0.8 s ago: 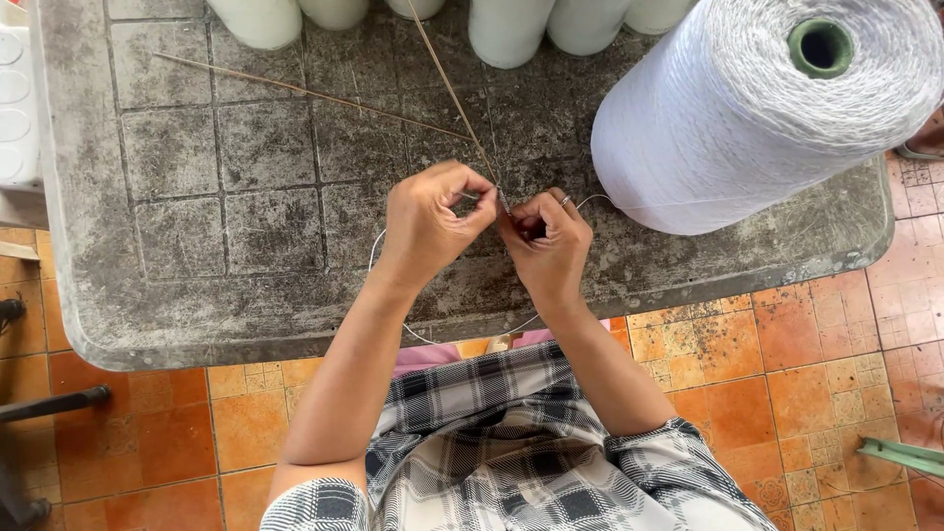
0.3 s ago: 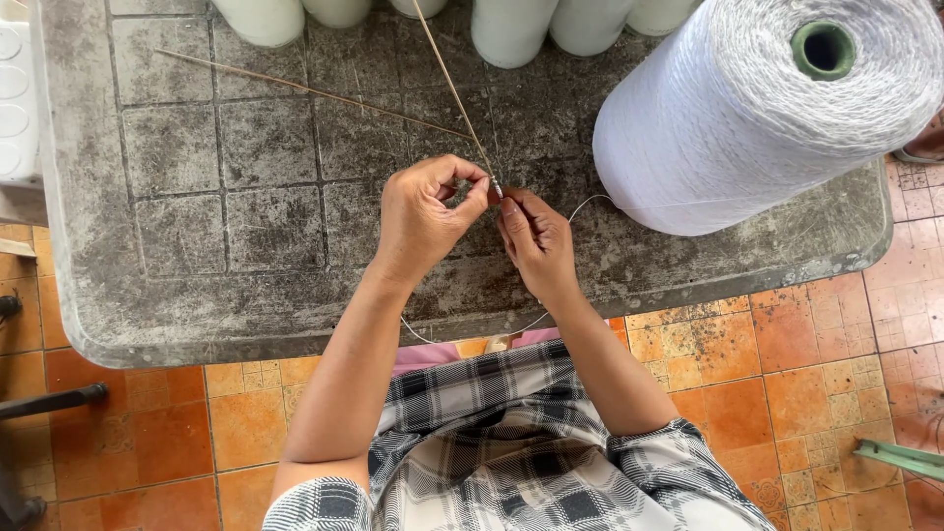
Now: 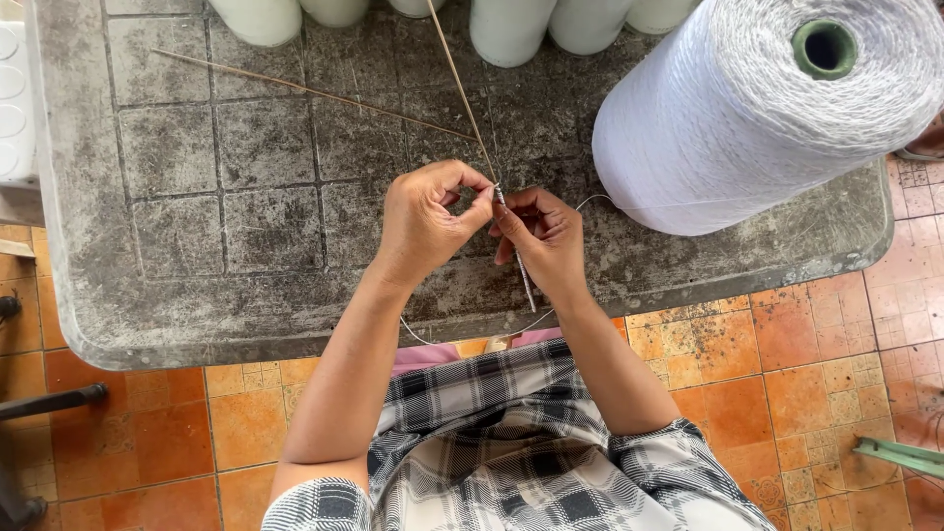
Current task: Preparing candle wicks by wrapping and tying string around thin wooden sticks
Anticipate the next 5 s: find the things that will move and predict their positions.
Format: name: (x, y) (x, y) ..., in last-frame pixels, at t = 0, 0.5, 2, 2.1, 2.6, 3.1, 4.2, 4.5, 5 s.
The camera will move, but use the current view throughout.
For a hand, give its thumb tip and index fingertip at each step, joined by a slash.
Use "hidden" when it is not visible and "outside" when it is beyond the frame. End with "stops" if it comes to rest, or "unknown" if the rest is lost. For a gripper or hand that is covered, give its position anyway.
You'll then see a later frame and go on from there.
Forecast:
thin wooden stick wrapped with string: (482, 149) (499, 151) (476, 162) (481, 162) (476, 162) stops
left hand: (489, 194)/(490, 196) (494, 199)/(494, 201) (500, 189)/(494, 188) (491, 189)/(497, 177) (499, 195)/(501, 183) (498, 197)/(487, 198) stops
right hand: (493, 209)/(494, 212) (498, 203)/(502, 214) (502, 220)/(486, 249) (508, 218)/(494, 247) (507, 223)/(501, 254) (502, 226)/(497, 257) (501, 223)/(484, 247) (505, 217)/(496, 236) (490, 216)/(489, 227)

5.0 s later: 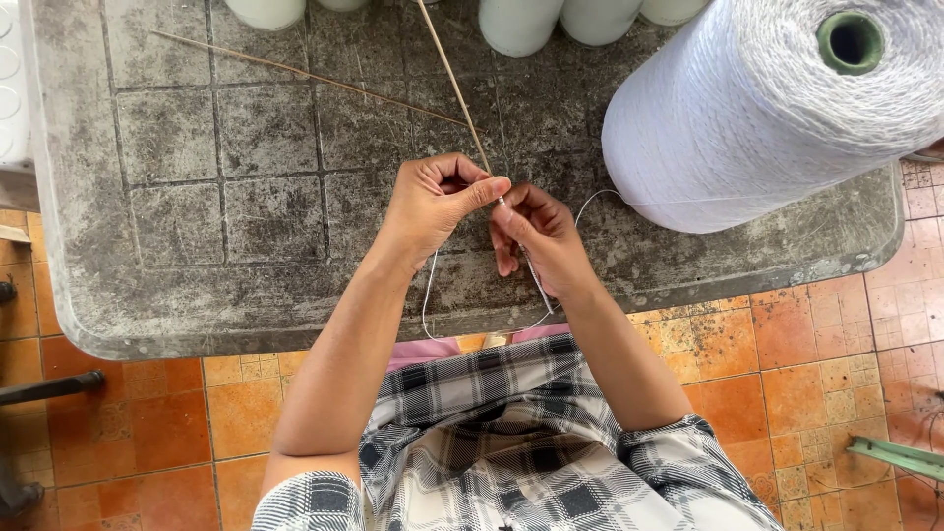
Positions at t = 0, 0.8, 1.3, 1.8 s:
thin wooden stick wrapped with string: (482, 152) (495, 152) stops
white wick string: (428, 332) (441, 331) (441, 332) (449, 333)
left hand: (508, 182)/(494, 184) (511, 177)/(515, 170) (507, 176)/(517, 168) (506, 181)/(504, 173)
right hand: (499, 208)/(497, 219) (520, 203)/(506, 231) (516, 206)/(501, 229) (521, 198)/(503, 216)

